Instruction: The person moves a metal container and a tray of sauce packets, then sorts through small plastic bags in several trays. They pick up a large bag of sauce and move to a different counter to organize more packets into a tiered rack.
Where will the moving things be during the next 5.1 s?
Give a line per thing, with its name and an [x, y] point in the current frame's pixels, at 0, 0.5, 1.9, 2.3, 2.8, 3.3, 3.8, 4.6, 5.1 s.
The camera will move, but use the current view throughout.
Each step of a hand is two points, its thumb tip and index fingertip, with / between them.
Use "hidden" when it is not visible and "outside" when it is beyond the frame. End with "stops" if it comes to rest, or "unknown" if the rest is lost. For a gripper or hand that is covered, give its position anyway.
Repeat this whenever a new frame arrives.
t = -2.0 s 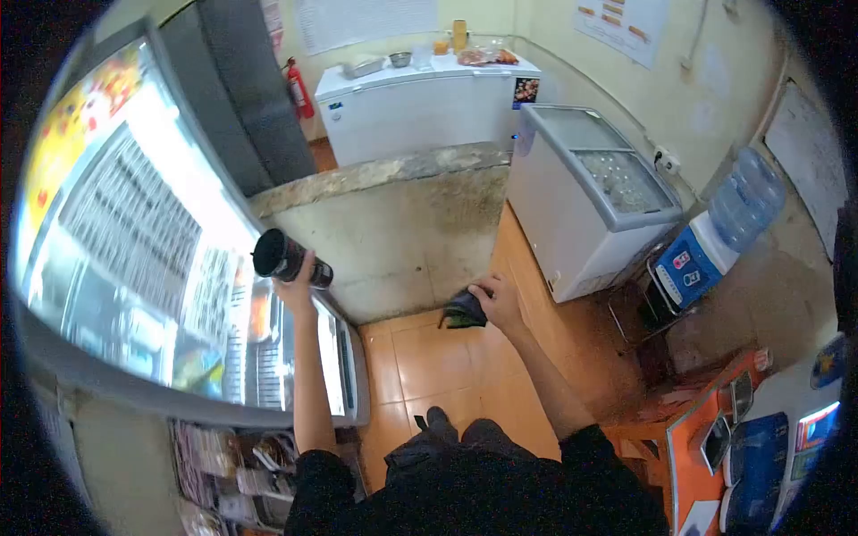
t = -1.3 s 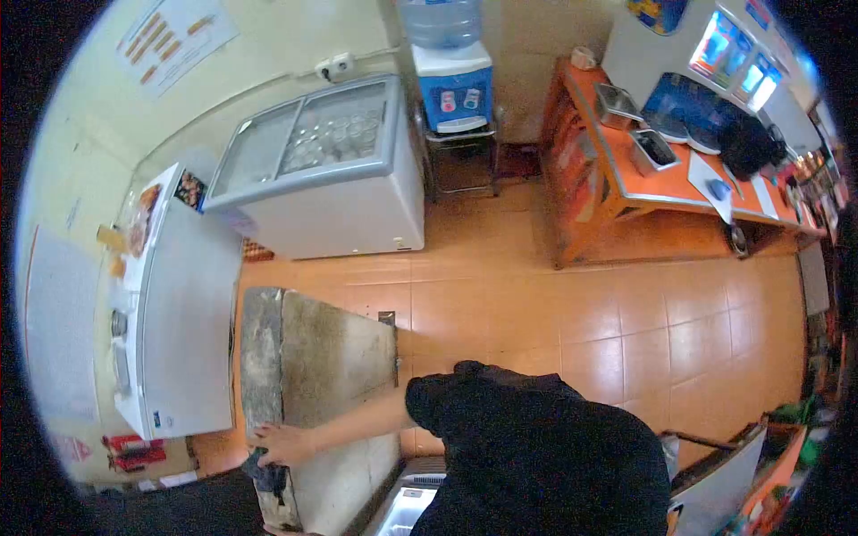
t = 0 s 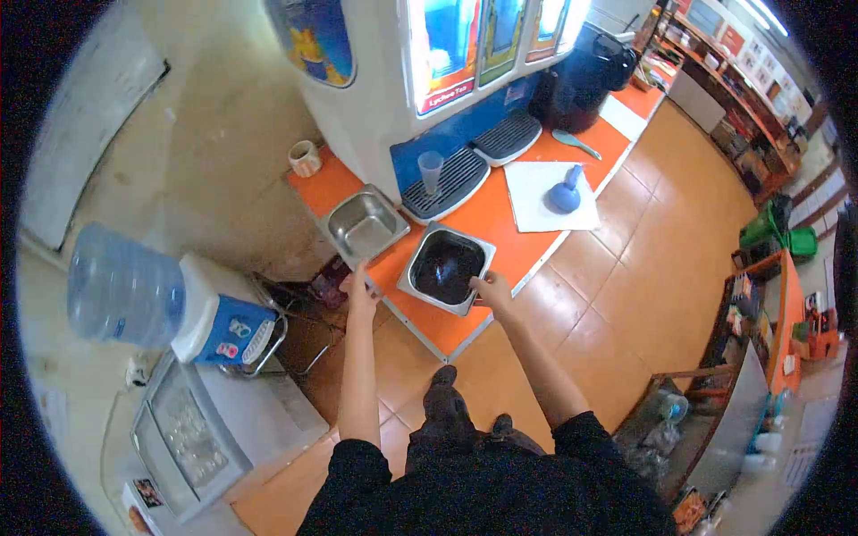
empty steel pan: [365, 224] [367, 231] [724, 414] [736, 418] stops
steel pan of dark sauce: [446, 268] [492, 297] [728, 474] stops
steel tray of brown sauce packets: [669, 520] [669, 520] [669, 520] [669, 520] [669, 520] [669, 520] [669, 520] [688, 502] [676, 523]
left hand: [363, 261]/[356, 270] [366, 266]/[362, 265] [723, 407]/[722, 404] [744, 408]/[744, 396] [722, 432]/[718, 429] [690, 486]/[694, 486] [707, 525]/[703, 523] [706, 514]/[705, 514] [708, 511]/[712, 508]
right hand: [469, 280]/[473, 279] [508, 320]/[508, 323] [719, 487]/[716, 488] [720, 490]/[717, 491] [707, 507]/[711, 514] [698, 528]/[700, 535] outside outside [694, 535]/outside

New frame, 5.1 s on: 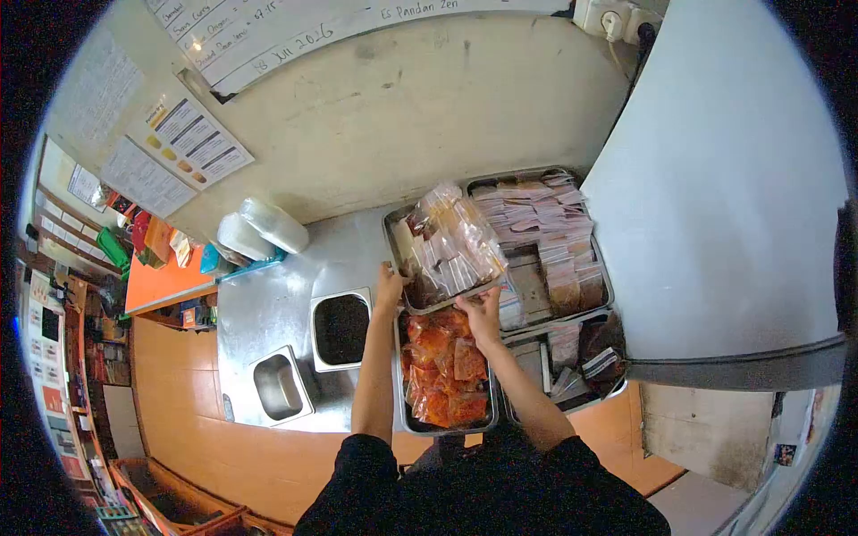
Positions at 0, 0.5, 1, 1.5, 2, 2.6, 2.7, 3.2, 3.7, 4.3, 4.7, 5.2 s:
bunch of small brown sauce bags: hidden hidden hidden hidden [407, 253] [410, 248] [411, 247] [407, 246] [401, 229] [406, 225] [420, 230] [415, 232]
left hand: [400, 278]/[391, 263] [398, 267]/[392, 254] [399, 271]/[387, 259] [404, 269]/[404, 251] [391, 272]/[397, 268] [399, 248]/[403, 243] [405, 249]/[407, 243] [406, 249]/[408, 245] [400, 223]/[402, 219] [397, 232]/[398, 211] [409, 253]/[405, 235] [406, 253]/[403, 234]
right hand: [459, 298]/[478, 288] [444, 303]/[464, 297] [472, 289]/[476, 300] [436, 246]/[442, 233] [417, 285]/[424, 282] [426, 253]/[436, 252] [429, 244]/[440, 244] [415, 252]/[422, 247] [412, 226]/[418, 226] [418, 230]/[428, 229] [444, 250]/[465, 236] [449, 245]/[461, 241]

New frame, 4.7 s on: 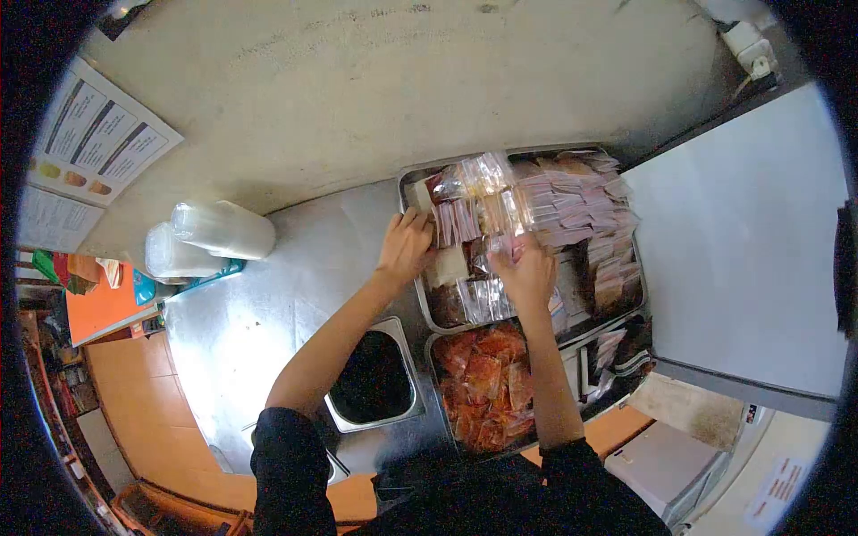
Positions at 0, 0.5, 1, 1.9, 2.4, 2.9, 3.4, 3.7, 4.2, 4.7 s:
small clear sauce bag: [491, 255] [489, 256] [485, 254] [427, 180] [425, 186] [447, 181] [467, 176] hidden hidden hidden
left hand: [435, 256]/[429, 231] [428, 253]/[422, 228] [433, 250]/[423, 217] [394, 210]/[386, 191] [413, 206]/[413, 197] [433, 187]/[450, 164] [461, 186]/[468, 165] [423, 193]/[423, 169] [422, 202]/[429, 191] [424, 210]/[423, 193]
right hand: [495, 259]/[522, 241] [502, 252]/[517, 247] [499, 252]/[509, 249] [439, 174]/[437, 165] [438, 180]/[449, 170] [470, 184]/[487, 174] [464, 179]/[488, 171] [484, 170]/[483, 171] [470, 174]/[478, 175] [470, 172]/[481, 169]

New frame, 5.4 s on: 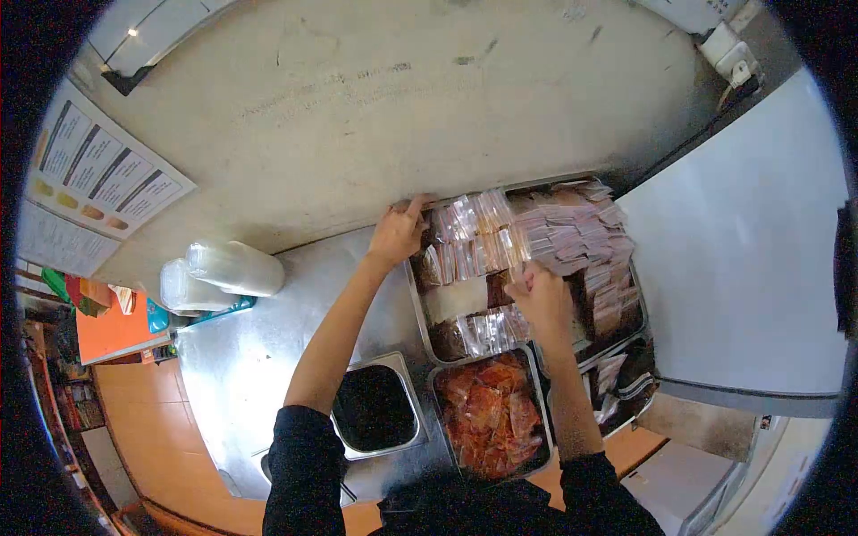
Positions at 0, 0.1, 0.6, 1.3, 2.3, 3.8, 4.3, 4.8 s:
small clear sauce bag: [507, 285] [506, 286] [505, 287] [466, 243] [424, 227] hidden hidden hidden
small clear sauce bag: hidden hidden hidden hidden [507, 286] [504, 291] [433, 341] [292, 425]
left hand: [421, 225]/[421, 212] [430, 221]/[433, 203] [427, 220]/[446, 209] [438, 219]/[444, 216] [409, 245]/[409, 237] [431, 261]/[424, 256] [401, 306]/[395, 298] [275, 438]/[269, 404]
right hand: [517, 287]/[530, 280] [511, 288]/[527, 275] [509, 290]/[523, 280] [477, 242]/[475, 231] [440, 227]/[446, 225] [512, 281]/[526, 277] [534, 230]/[544, 224] [291, 381]/[300, 353]

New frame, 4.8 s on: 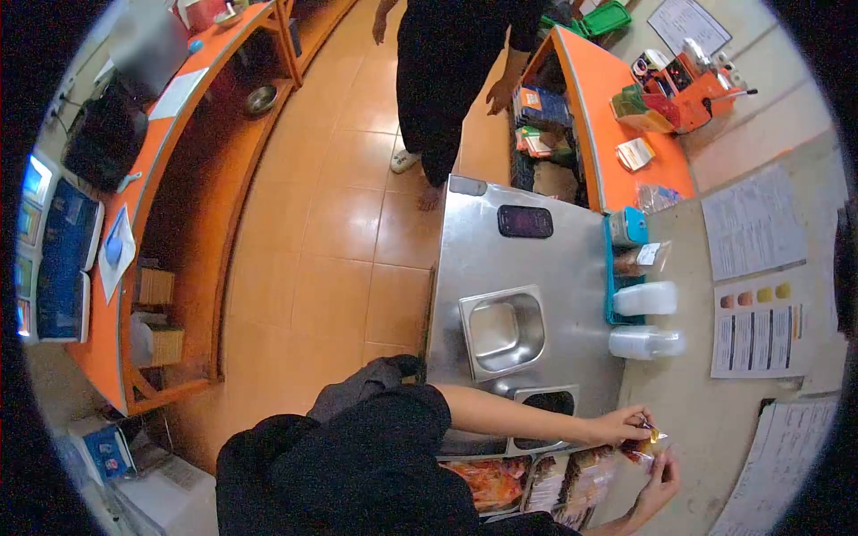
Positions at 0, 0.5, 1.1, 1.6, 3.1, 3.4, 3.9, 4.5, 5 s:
small clear sauce bag: [645, 445] [641, 441] [643, 426] [638, 425] [615, 458] [615, 463] hidden hidden hidden
left hand: [646, 434]/[651, 429] [630, 426]/[641, 430] [636, 419]/[632, 421] [630, 411]/[625, 391] [599, 448]/[605, 448] [603, 452]/[608, 450] [609, 473]/[627, 468] [565, 487]/[574, 503] [549, 476]/[557, 488]
right hand: [662, 455]/[660, 454] [674, 433]/[667, 433] [668, 432]/[659, 435] [650, 437]/[644, 437] [618, 467]/[615, 470] [619, 468]/[616, 471] [586, 487]/[587, 491] [562, 516]/[561, 523] [553, 506]/[544, 518]

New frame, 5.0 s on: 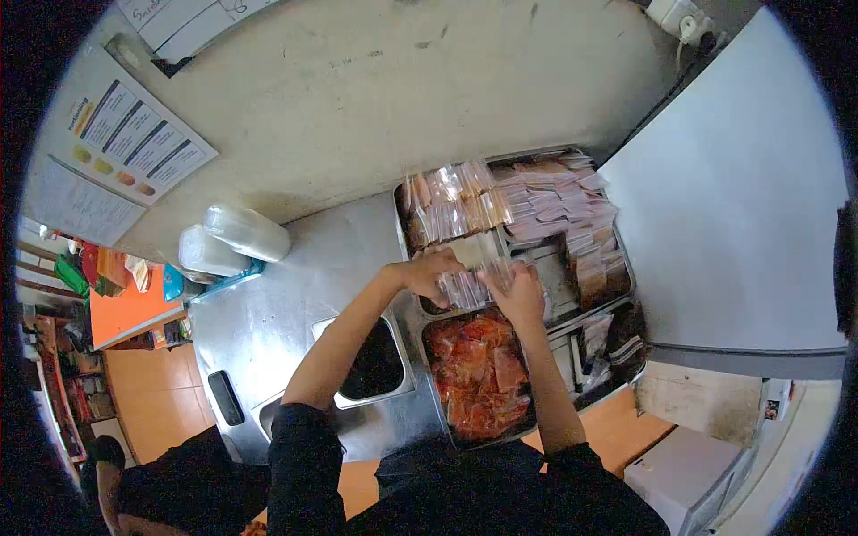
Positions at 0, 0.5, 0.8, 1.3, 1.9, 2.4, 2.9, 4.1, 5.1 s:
bunch of small dark sauce bags: [449, 289] [446, 291] [446, 293] [440, 272] [442, 258] hidden hidden hidden hidden
bunch of small dark sauce bags: [492, 279] [486, 280] [484, 280] [473, 251] [484, 247] [490, 240] [481, 240] hidden hidden
left hand: [441, 298]/[461, 271] [443, 290]/[460, 281] [445, 291]/[459, 285] [435, 265]/[440, 260] [448, 285]/[445, 252] [441, 269]/[432, 252] [458, 279]/[435, 253] [440, 273]/[432, 264] [464, 279]/[431, 248]
right hand: [487, 276]/[512, 273] [481, 277]/[507, 269] [481, 282]/[501, 269] [478, 248]/[487, 245] [497, 239]/[502, 239] [492, 247]/[502, 242] [482, 249]/[499, 241] [457, 253]/[467, 250] [490, 253]/[495, 250]

